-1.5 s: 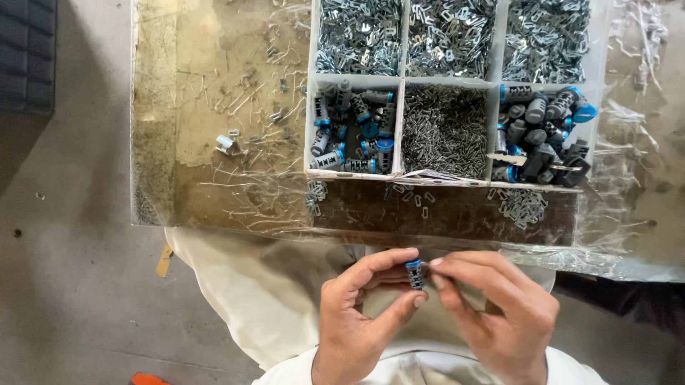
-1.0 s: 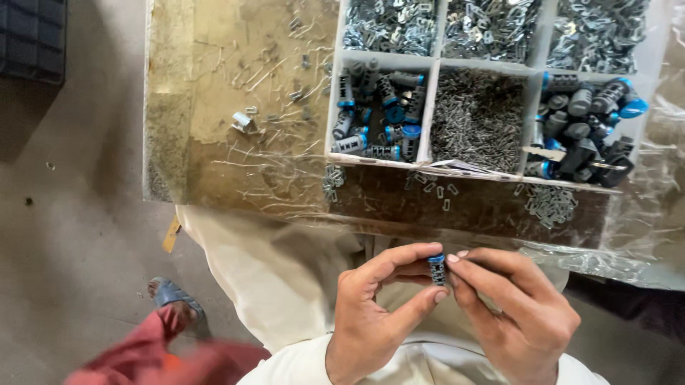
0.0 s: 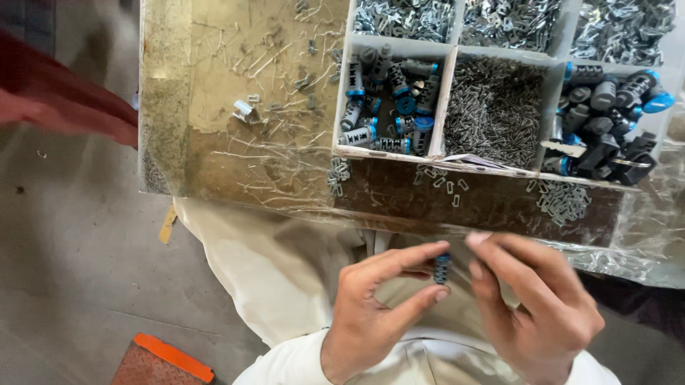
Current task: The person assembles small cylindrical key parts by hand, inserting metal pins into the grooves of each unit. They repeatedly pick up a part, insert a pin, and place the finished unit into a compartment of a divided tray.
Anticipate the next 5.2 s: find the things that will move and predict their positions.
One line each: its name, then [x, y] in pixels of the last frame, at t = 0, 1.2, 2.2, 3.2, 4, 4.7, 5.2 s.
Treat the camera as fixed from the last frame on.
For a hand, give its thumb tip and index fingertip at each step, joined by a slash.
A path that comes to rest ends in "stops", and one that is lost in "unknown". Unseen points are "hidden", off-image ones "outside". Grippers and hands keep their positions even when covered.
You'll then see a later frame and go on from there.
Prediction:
grey lock cylinder with blue cap: [441, 268] [436, 264] [436, 266] [444, 262] [437, 265] [350, 238] [407, 260]
left hand: [441, 295]/[440, 244] [441, 288]/[433, 239] [440, 293]/[435, 243] [448, 289]/[443, 239] [439, 292]/[435, 241] [359, 263]/[345, 217] [411, 284]/[403, 236]
right hand: [470, 250]/[477, 231] [454, 273]/[461, 254] [547, 235]/[552, 208] [470, 277]/[480, 266] [460, 268]/[462, 249] [380, 229]/[367, 200] [427, 263]/[431, 239]

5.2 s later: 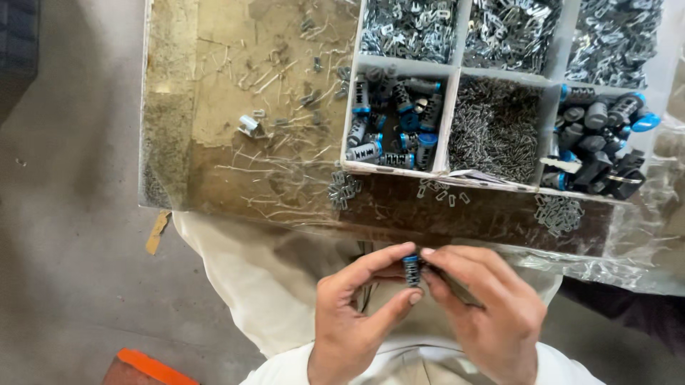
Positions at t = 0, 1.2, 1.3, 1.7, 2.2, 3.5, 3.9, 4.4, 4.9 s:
grey lock cylinder with blue cap: [412, 271] [440, 278] [440, 277] [447, 279] [453, 283] [447, 279] [444, 278] [440, 274] [449, 280]
left hand: [415, 295]/[408, 247] [446, 304]/[438, 255] [445, 303]/[437, 253] [452, 306]/[445, 255] [452, 308]/[453, 257] [451, 305]/[444, 256] [448, 304]/[442, 256] [445, 299]/[438, 249] [451, 304]/[447, 256]
right hand: [431, 274]/[436, 250] [533, 248]/[547, 231] [533, 251]/[549, 229] [515, 257]/[535, 241] [476, 293]/[486, 280] [525, 260]/[534, 243] [534, 249]/[543, 237] [508, 283]/[517, 274] [466, 298]/[473, 284]

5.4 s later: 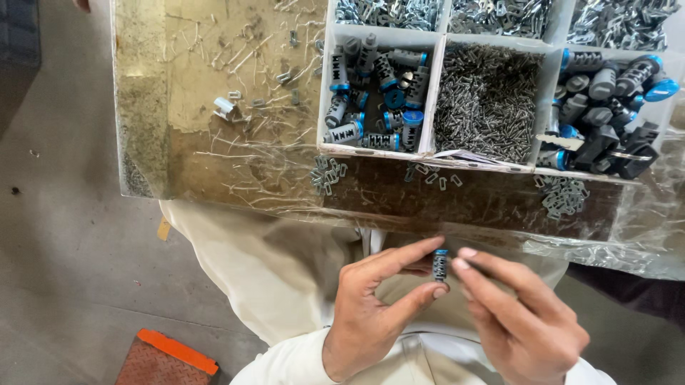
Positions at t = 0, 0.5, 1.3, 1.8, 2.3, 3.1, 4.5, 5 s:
grey lock cylinder with blue cap: [440, 265] [454, 279] [424, 274] hidden hidden hidden hidden hidden
grey lock cylinder with blue cap: hidden hidden hidden hidden hidden [437, 248] [514, 79] [514, 75]
bunch of black-headed keys on a ring: [610, 151] [610, 151] [497, 275] [439, 339] hidden hidden hidden hidden
left hand: [442, 291]/[437, 238] [448, 296]/[446, 271] [426, 293]/[422, 265] [386, 278]/[367, 218] [390, 260]/[396, 237] [427, 284]/[419, 238] [505, 119]/[527, 42] [509, 115]/[534, 30]
right hand: [465, 280]/[464, 258] [459, 285]/[472, 249] [491, 270]/[485, 248] [435, 344]/[421, 321] [406, 108]/[421, 73] [448, 257]/[451, 228] [535, 91]/[554, 86] [527, 95]/[546, 86]

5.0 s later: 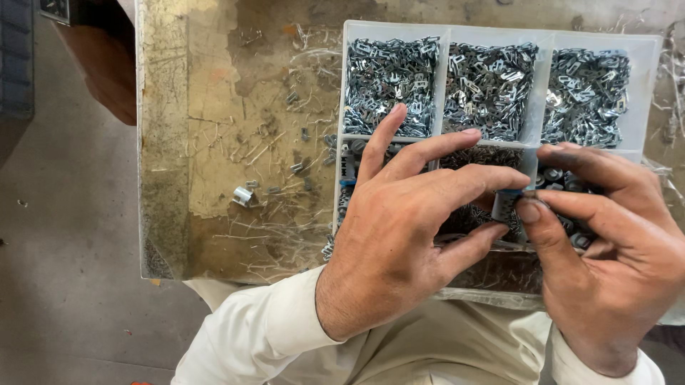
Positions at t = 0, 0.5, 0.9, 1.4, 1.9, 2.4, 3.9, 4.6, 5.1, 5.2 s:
left hand: [502, 235]/[524, 176] [497, 227]/[524, 167] [501, 223]/[528, 166] [498, 222]/[528, 164] [492, 218]/[529, 161] [495, 231]/[535, 185] [500, 239]/[528, 182] [500, 238]/[525, 179] [493, 229]/[529, 178] [493, 224]/[523, 172]
right hand: [517, 201]/[535, 195] [522, 204]/[538, 196] [512, 210]/[524, 191] [519, 211]/[532, 198] [514, 219]/[533, 202] [520, 217]/[538, 207] [519, 217]/[542, 204] [521, 221]/[533, 219] [515, 228]/[531, 207] [513, 219]/[529, 194]

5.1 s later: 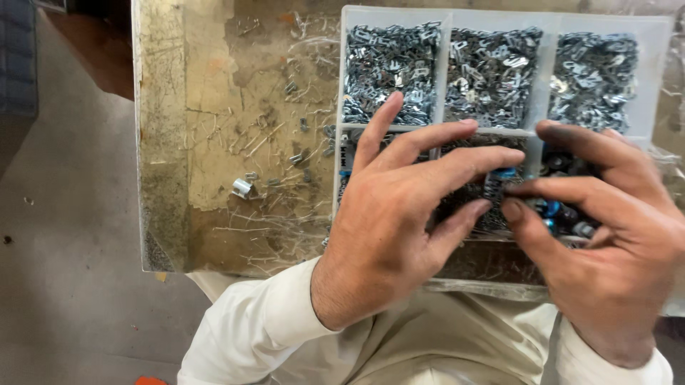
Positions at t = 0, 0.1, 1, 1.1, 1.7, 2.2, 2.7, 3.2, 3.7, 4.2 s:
grey lock cylinder with blue cap: [499, 184] [495, 183] [488, 357] [487, 353] [479, 342] [467, 329] [457, 319] [463, 323] [462, 326] [450, 313]
bunch of black-headed keys on a ring: hidden hidden outside outside [607, 206] stops
left hand: [484, 209]/[518, 152] [484, 203]/[512, 147] [485, 375]/[490, 335] [483, 373]/[486, 330] [475, 369]/[476, 319] [467, 355]/[466, 308] [460, 345]/[452, 297] [464, 350]/[461, 299] [462, 350]/[465, 303] [450, 339]/[447, 291]
right hand: [509, 207]/[524, 185] [506, 198]/[521, 170] outside outside [634, 229]/[659, 216] [548, 283]/[563, 263] [531, 295]/[540, 282] [482, 320]/[496, 310] [479, 323]/[483, 311] [491, 290]/[503, 266]

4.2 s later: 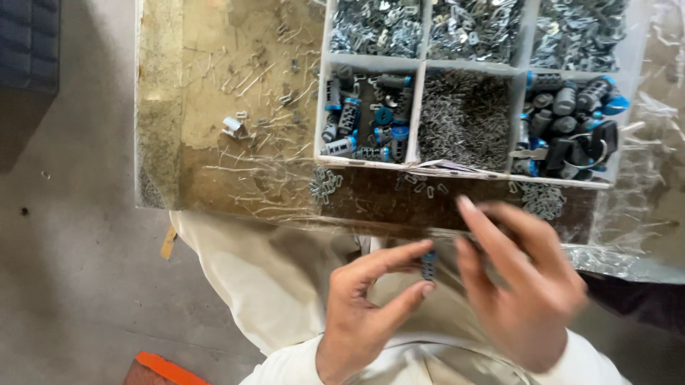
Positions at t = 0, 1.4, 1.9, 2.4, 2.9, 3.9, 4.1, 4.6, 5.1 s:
grey lock cylinder with blue cap: [428, 265] [425, 272] [353, 257] [350, 254] [364, 252] [391, 265] [391, 266] [390, 270] [354, 250]
left hand: [428, 291]/[425, 244] [426, 298]/[424, 249] [362, 278]/[351, 235] [357, 277]/[345, 233] [372, 276]/[361, 231] [395, 288]/[388, 241] [395, 290]/[388, 242] [392, 293]/[387, 248] [360, 271]/[347, 231]
right hand: [465, 238]/[474, 211] [448, 268]/[452, 252] [360, 222]/[348, 189] [372, 217]/[365, 186] [396, 249]/[400, 235] [410, 272]/[407, 255] [408, 271]/[405, 254] [410, 269]/[412, 251] [381, 238]/[370, 210]

